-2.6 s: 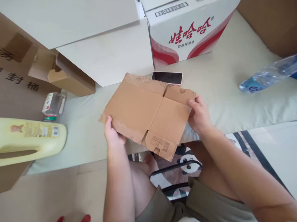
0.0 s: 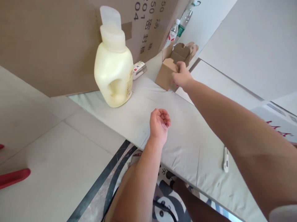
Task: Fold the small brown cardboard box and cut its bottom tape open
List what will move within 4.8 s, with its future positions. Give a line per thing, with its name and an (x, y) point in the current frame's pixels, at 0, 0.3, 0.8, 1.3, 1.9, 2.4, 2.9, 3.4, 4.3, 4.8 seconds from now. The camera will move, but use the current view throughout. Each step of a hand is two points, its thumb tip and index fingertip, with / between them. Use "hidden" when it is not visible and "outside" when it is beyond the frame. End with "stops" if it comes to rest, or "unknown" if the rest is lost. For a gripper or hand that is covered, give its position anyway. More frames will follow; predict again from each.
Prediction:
small brown cardboard box: (172, 68) (178, 68) (204, 140) (220, 150) (217, 155) (205, 131) (216, 146) (210, 149) (204, 149) (205, 149)
left hand: (157, 108)/(164, 114) (156, 106)/(163, 113) (164, 110)/(172, 110) (203, 123)/(199, 125) (220, 138)/(215, 132) (189, 119)/(189, 118) (211, 152)/(199, 153) (214, 141)/(203, 120) stops
right hand: (169, 76)/(172, 64) (173, 82)/(177, 70) (227, 163)/(225, 164) (251, 176)/(250, 167) (281, 186)/(249, 174) (253, 176)/(233, 158) (263, 177)/(246, 160) (260, 182)/(245, 167) (240, 166)/(230, 161) (241, 167)/(231, 162)

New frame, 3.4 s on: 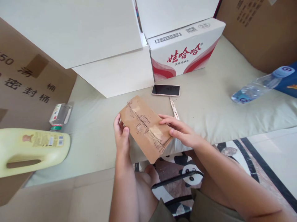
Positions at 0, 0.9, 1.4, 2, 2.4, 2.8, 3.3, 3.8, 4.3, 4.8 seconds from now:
small brown cardboard box: (145, 128) (144, 129) (145, 129) (146, 130) (138, 135) (137, 130) (142, 124) (145, 123) (150, 121) (150, 122)
left hand: (125, 129)/(119, 114) (126, 128)/(120, 116) (126, 128)/(120, 116) (126, 128)/(120, 116) (119, 126)/(113, 118) (119, 126)/(118, 119) (118, 121)/(127, 124) (119, 122)/(124, 122) (132, 123)/(128, 119) (135, 128)/(130, 121)
right hand: (168, 131)/(159, 126) (165, 124)/(160, 125) (165, 124)/(161, 125) (165, 124)/(161, 125) (161, 131)/(154, 128) (159, 129)/(154, 130) (166, 123)/(164, 114) (165, 126)/(160, 121) (173, 119)/(170, 114) (172, 120)/(170, 115)

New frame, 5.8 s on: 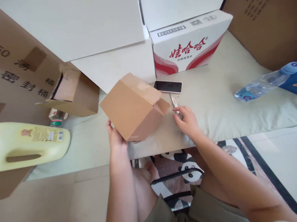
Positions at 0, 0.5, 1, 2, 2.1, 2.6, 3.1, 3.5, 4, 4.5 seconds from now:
small brown cardboard box: (134, 107) (119, 109) (122, 106) (131, 99) (131, 99) (139, 99) (131, 101) (122, 106) (138, 109) (145, 111)
white utility knife: (176, 106) (168, 114) (159, 126) (155, 128) (155, 128) (163, 123) (164, 124) (171, 116) stops
left hand: (122, 119)/(113, 116) (117, 124)/(114, 126) (124, 122)/(122, 122) (137, 122)/(127, 120) (137, 121)/(127, 119) (136, 120)/(127, 120) (128, 122)/(122, 120) (122, 124)/(118, 121) unknown
right hand: (174, 116)/(172, 113) (174, 121)/(171, 109) (162, 130)/(158, 130) (159, 131)/(155, 128) (160, 131)/(156, 129) (167, 128)/(162, 126) (168, 126)/(163, 126) (175, 119)/(173, 113) (173, 118)/(171, 107) (177, 115)/(173, 109)

